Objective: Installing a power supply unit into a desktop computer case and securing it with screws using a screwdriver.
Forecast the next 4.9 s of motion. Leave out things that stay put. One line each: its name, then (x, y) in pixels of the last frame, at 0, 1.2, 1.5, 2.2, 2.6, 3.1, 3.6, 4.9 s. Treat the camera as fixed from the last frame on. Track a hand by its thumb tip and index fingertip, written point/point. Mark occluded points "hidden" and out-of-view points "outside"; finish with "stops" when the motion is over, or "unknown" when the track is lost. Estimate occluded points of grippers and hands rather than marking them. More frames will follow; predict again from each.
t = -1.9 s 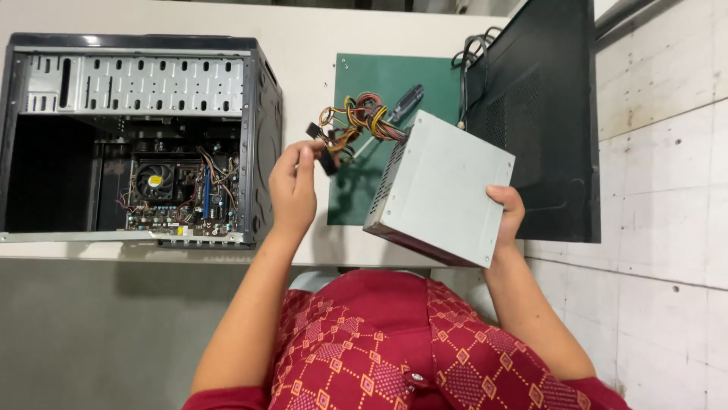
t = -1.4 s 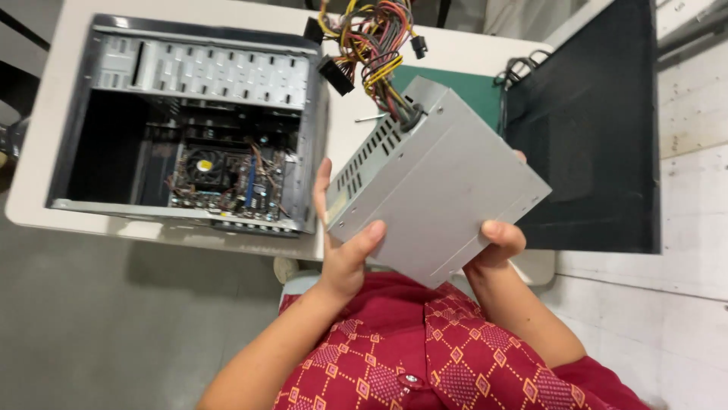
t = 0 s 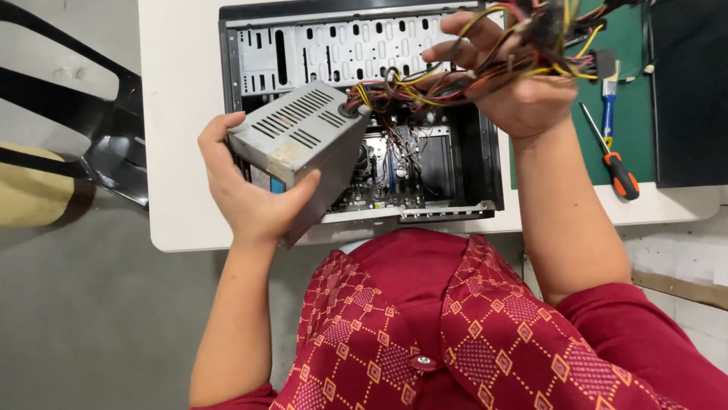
grey power supply unit with cables: (301, 154) (282, 150) (281, 157) (280, 166) (286, 163) (280, 181) (281, 182) (422, 207)
left hand: (311, 169)/(241, 120) (307, 139)/(276, 116) (293, 139)/(277, 122) (297, 133)/(282, 127) (295, 122)/(286, 109) (309, 129)/(292, 133) (311, 124)/(289, 144) (248, 124)/(213, 101)
right hand: (521, 83)/(483, 34) (405, 100)/(395, 104) (373, 106)/(373, 109) (334, 125)/(338, 102) (336, 121)/(340, 105) (343, 123)/(344, 113) (353, 118)/(356, 100) (474, 185)/(492, 176)

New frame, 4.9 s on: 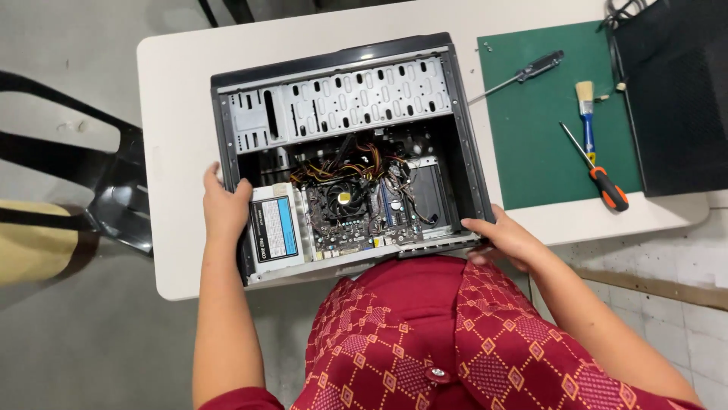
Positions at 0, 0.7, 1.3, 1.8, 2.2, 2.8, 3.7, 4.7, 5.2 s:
grey power supply unit with cables: (274, 228) (274, 228) (274, 228) (274, 228) (392, 248) (390, 259) (404, 257) (426, 266) (422, 269)
open desktop computer case: (350, 159) (361, 165) (367, 171) (368, 161) (364, 173) stops
small silver screws: (486, 47) (486, 47) (486, 47) (486, 47) (486, 47) (486, 47) (486, 47) (499, 34) (536, 18)
left hand: (246, 182)/(213, 164) (371, 262)/(337, 288) (396, 269)/(368, 295) (398, 254)/(372, 259) (417, 208)/(381, 241) (402, 226)/(391, 245) (421, 217)/(403, 255) (410, 217)/(411, 230) (411, 216)/(411, 227)
right hand: (465, 220)/(482, 208) (463, 86)/(466, 50) (491, 199)/(469, 153) (485, 201)/(468, 153) (487, 245)/(464, 230) (478, 248)/(455, 236) (499, 161)/(489, 150) (477, 57)/(473, 57) (503, 41)/(501, 38)

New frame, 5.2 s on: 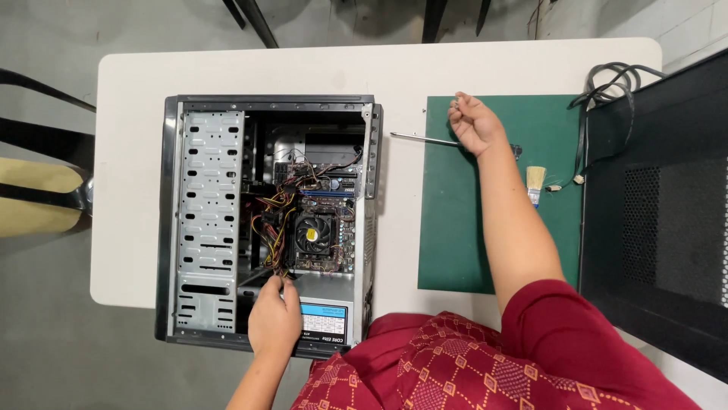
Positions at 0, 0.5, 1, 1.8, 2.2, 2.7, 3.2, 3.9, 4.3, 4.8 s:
small silver screws: (456, 101) (450, 113) (458, 146) (478, 238) (450, 238) hidden hidden hidden hidden hidden
right hand: (458, 99)/(458, 94) (454, 95)/(439, 100) (419, 130)/(429, 135) (504, 157)/(453, 152) (445, 193)/(424, 164) (428, 230)/(426, 242) (453, 212)/(456, 230) (434, 135)/(448, 140) (431, 140)/(447, 146) (438, 109)/(436, 113)

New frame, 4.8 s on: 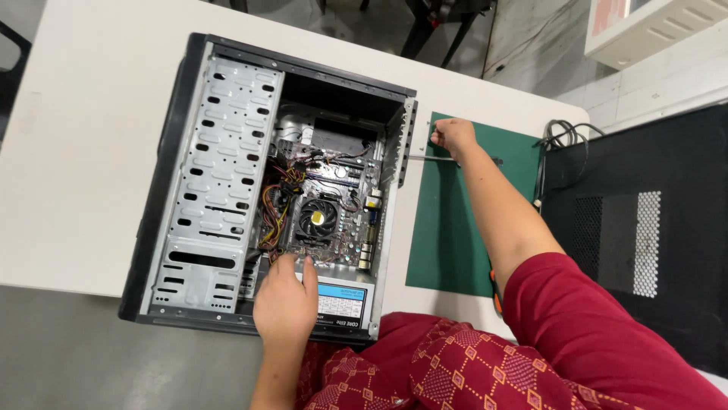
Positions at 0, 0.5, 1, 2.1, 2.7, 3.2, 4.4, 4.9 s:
long screwdriver with dark translucent handle: (453, 159) (453, 159) (453, 159) (453, 159) (450, 158) (478, 194) (443, 279) (441, 283)
small silver screws: hidden hidden hidden hidden hidden hidden (394, 234) (380, 242)
left hand: (307, 262)/(296, 260) (308, 261)/(297, 263) (309, 263)/(298, 262) (392, 243)/(404, 240) (406, 271)/(414, 250) (400, 272)/(407, 256) (389, 251)/(397, 248) (376, 247)/(379, 248)
right hand: (438, 122)/(435, 125) (427, 122)/(429, 129) (442, 134)/(439, 136) (414, 281)/(392, 268) (463, 176)/(463, 152) (481, 211)/(493, 202) (453, 309)/(461, 290) (454, 313)/(462, 296)

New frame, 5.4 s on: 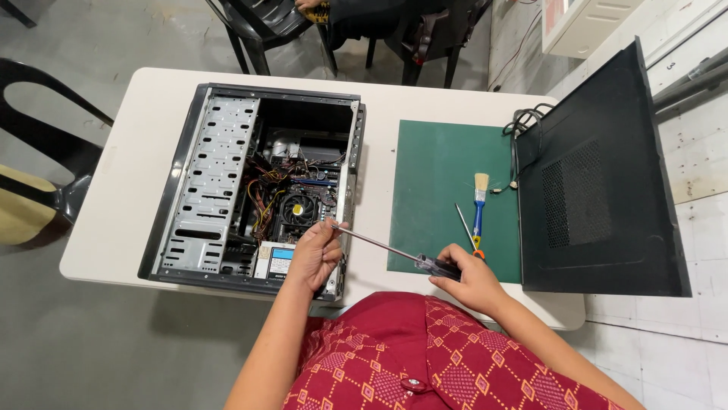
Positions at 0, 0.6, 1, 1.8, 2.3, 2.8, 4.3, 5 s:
grey power supply unit with cables: (280, 262) (280, 262) (280, 262) (280, 262) (296, 266) (292, 265) stops
long screwdriver with dark translucent handle: (412, 259) (434, 255) (441, 259) (443, 257) (435, 279) (415, 284) (412, 275) (408, 275)
small silver screws: (337, 228) (349, 234) (358, 236) hidden hidden hidden hidden hidden
left hand: (329, 218)/(335, 224) (349, 225)/(348, 233) (355, 231)/(354, 235) (321, 218)/(330, 228) (266, 233)/(257, 252) (267, 234)/(250, 267) (261, 236)/(246, 261) (262, 235)/(245, 261)
right hand: (434, 281)/(440, 265) (455, 272)/(462, 257) (459, 276)/(468, 261) (458, 275)/(466, 260) (450, 295)/(457, 282) (427, 300)/(435, 289) (427, 292)/(434, 282) (429, 291)/(433, 282)

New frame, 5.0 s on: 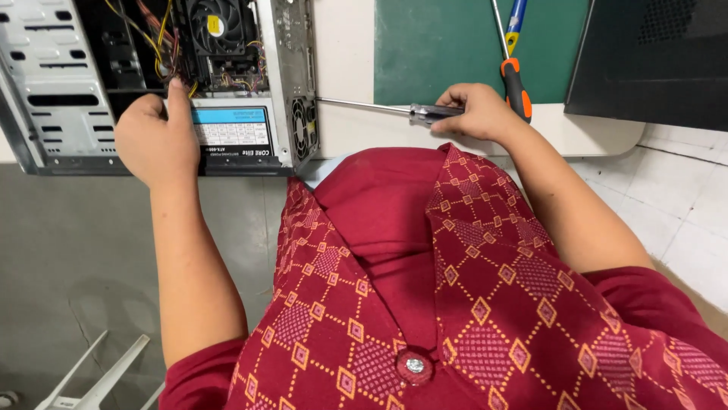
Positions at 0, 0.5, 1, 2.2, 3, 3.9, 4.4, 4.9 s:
long screwdriver with dark translucent handle: (404, 112) (410, 107) (412, 108) (411, 105) (411, 102) (414, 89) (414, 87) (413, 93)
left hand: (172, 83)/(157, 131) (211, 86)/(172, 123) (216, 89)/(163, 115) (212, 75)/(204, 96) (235, 92)/(234, 107) stops
right hand: (433, 129)/(440, 115) (439, 121)/(440, 106) (440, 124)/(448, 104) (450, 125)/(451, 99) (451, 107)/(453, 101) (466, 70)/(474, 76) (468, 68)/(476, 74) (462, 83)/(467, 87)

